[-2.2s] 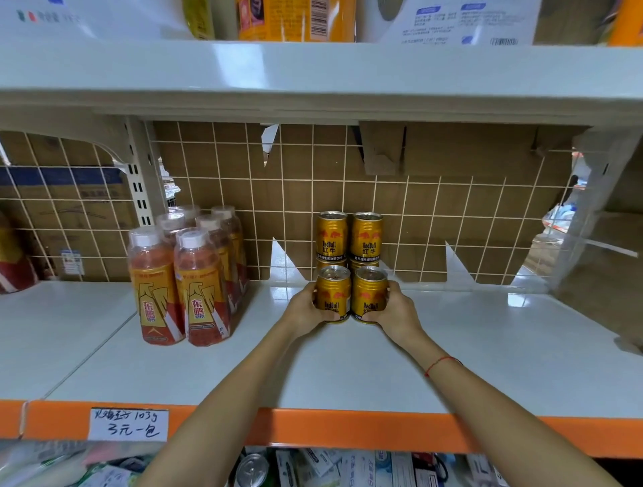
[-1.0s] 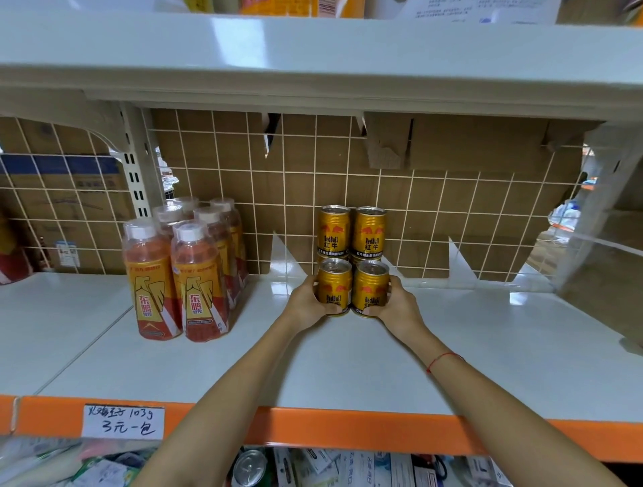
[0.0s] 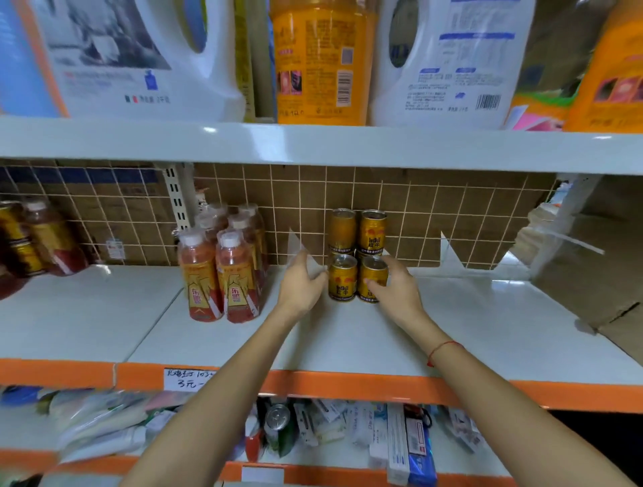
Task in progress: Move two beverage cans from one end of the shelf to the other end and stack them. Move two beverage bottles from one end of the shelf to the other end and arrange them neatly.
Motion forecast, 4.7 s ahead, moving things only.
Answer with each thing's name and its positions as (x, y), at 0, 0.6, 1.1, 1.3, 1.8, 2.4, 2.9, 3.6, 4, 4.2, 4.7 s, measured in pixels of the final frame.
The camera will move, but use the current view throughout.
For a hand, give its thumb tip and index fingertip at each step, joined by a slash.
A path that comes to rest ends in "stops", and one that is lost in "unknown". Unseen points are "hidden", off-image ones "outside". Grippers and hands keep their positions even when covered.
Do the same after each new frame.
orange drink bottle with white cap: (53, 237) (53, 237) (53, 237) (53, 237) (53, 237) (53, 237) (53, 237) (59, 237) (60, 240) (58, 244) (63, 250)
left hand: (325, 269)/(307, 247) (178, 324)/(147, 299) outside outside outside outside outside outside outside outside outside
right hand: (368, 279)/(373, 261) (246, 306)/(261, 272) outside/(19, 308) outside outside outside/(2, 261) (9, 267)/(30, 255) (40, 256)/(66, 238) (44, 257)/(64, 241) (43, 264)/(62, 245) (45, 268)/(69, 240)

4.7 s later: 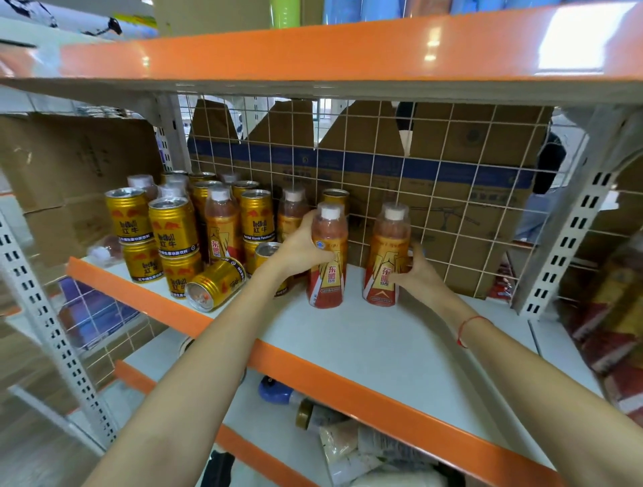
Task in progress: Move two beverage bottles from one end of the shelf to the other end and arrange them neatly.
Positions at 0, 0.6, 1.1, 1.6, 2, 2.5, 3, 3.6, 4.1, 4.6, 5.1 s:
orange drink bottle with white cap: (328, 256) (329, 255) (352, 264) (400, 293) (527, 345) outside outside outside outside outside outside
orange drink bottle with white cap: (387, 255) (387, 255) (417, 264) (511, 311) outside outside outside outside outside outside outside
left hand: (334, 256)/(322, 211) (346, 255)/(304, 224) (372, 267)/(334, 233) (430, 300)/(379, 247) (577, 362)/(500, 282) outside outside outside outside outside outside
right hand: (382, 275)/(399, 245) (367, 266)/(405, 250) (393, 277)/(439, 256) (474, 326)/(540, 292) outside outside outside outside outside outside outside

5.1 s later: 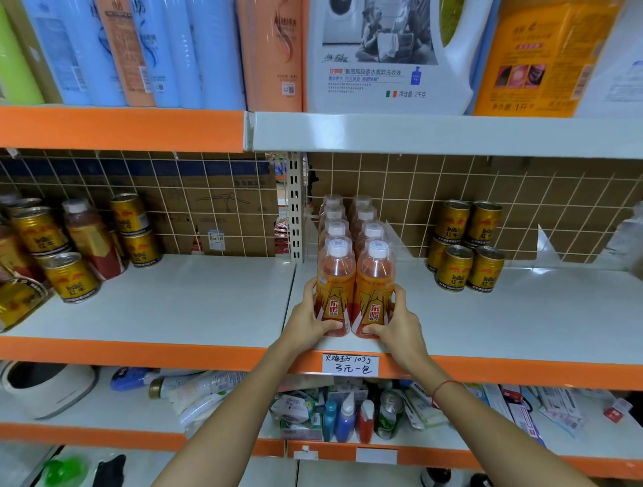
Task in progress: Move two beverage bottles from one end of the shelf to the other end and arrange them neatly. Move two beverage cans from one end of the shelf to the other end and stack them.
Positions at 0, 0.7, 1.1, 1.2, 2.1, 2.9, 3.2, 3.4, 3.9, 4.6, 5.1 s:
left hand: (342, 323)/(323, 277) (343, 323)/(321, 274) (339, 315)/(312, 270) (333, 312)/(305, 271) (22, 415)/(7, 388) outside outside outside outside outside outside
right hand: (362, 326)/(386, 286) (362, 325)/(385, 284) (368, 316)/(399, 278) (369, 315)/(401, 281) (153, 356)/(169, 316) (12, 324)/(41, 290) (48, 295)/(69, 266) (62, 280)/(83, 252) (63, 281)/(81, 256) (43, 276)/(65, 248) (50, 273)/(71, 247)

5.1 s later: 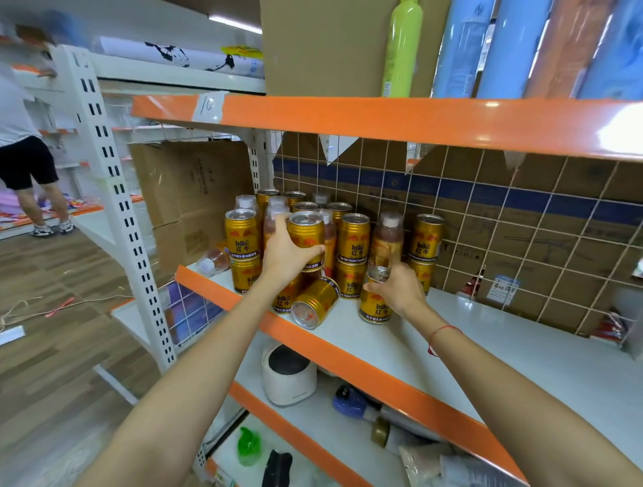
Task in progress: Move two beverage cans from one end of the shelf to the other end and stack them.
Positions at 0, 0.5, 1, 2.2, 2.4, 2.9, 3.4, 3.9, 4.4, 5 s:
gold Red Bull can: (306, 241) (357, 288) (366, 308) (435, 351) (489, 406) outside hidden hidden outside outside
gold Red Bull can: (377, 295) (423, 314) (426, 318) (530, 372) (614, 441) outside hidden hidden hidden outside
left hand: (322, 245)/(292, 212) (374, 296)/(348, 260) (382, 321)/(362, 275) (467, 358)/(439, 299) (528, 427)/(491, 356) outside unknown
right hand: (362, 285)/(380, 262) (407, 305)/(425, 282) (409, 314)/(426, 290) (509, 377)/(538, 321) (582, 442)/outside outside unknown

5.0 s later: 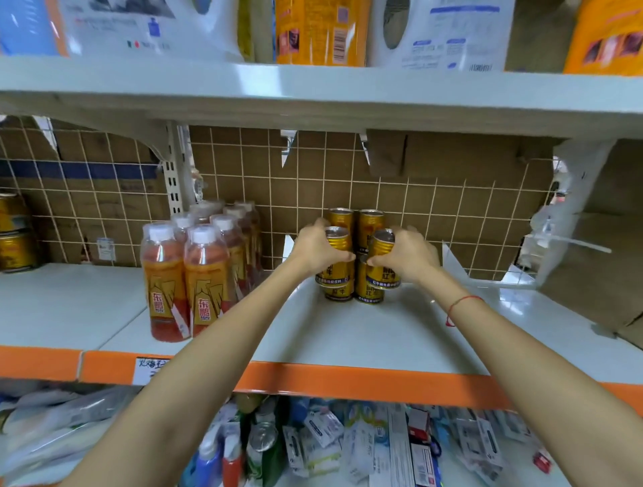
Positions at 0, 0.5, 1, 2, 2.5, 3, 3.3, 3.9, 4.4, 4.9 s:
gold Red Bull can: (335, 257) (345, 238) stops
gold Red Bull can: (383, 259) (384, 243) (381, 241) (376, 240) stops
left hand: (354, 256)/(331, 228) (365, 235)/(348, 226) (360, 235)/(343, 217) (350, 266)/(333, 239) (353, 262)/(332, 240) (355, 263)/(331, 242) (354, 263)/(331, 243) (342, 256)/(319, 237) (253, 260)/(238, 243) outside
right hand: (364, 261)/(384, 241) (366, 244)/(381, 237) (369, 252)/(377, 221) (363, 270)/(382, 240) (361, 263)/(377, 245) (361, 263)/(377, 246) (361, 264)/(377, 246) (368, 258)/(381, 243) (317, 262)/(327, 240) (100, 288)/(118, 257)

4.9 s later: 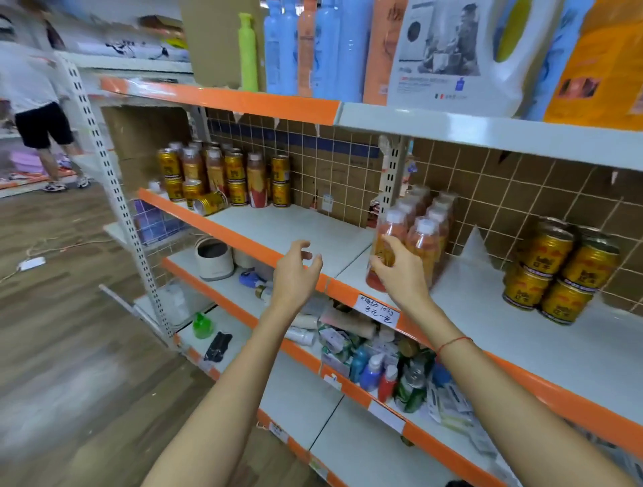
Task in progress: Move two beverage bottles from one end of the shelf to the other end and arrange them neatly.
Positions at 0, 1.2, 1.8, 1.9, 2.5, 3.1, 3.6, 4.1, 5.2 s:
orange drink bottle with white cap: (216, 172) (216, 172) (216, 172) (216, 172) (216, 172) (215, 173) (220, 175) (217, 171) (233, 190)
orange drink bottle with white cap: (257, 181) (257, 181) (257, 181) (257, 181) (257, 181) (257, 181) (263, 184) (261, 186) (263, 193)
left hand: (317, 252)/(307, 240) (201, 199)/(199, 192) (195, 178)/(192, 172) (192, 175)/(189, 168) (195, 177)/(191, 166) (210, 167)/(206, 157) (221, 173)/(214, 158) (218, 169)/(211, 151) (235, 183)/(230, 164)
right hand: (375, 256)/(381, 236) (246, 195)/(257, 180) (239, 181)/(248, 174) (235, 178)/(244, 171) (238, 169)/(243, 164) (245, 160)/(259, 152) (243, 176)/(261, 159) (245, 171)/(258, 160) (250, 177)/(256, 162)

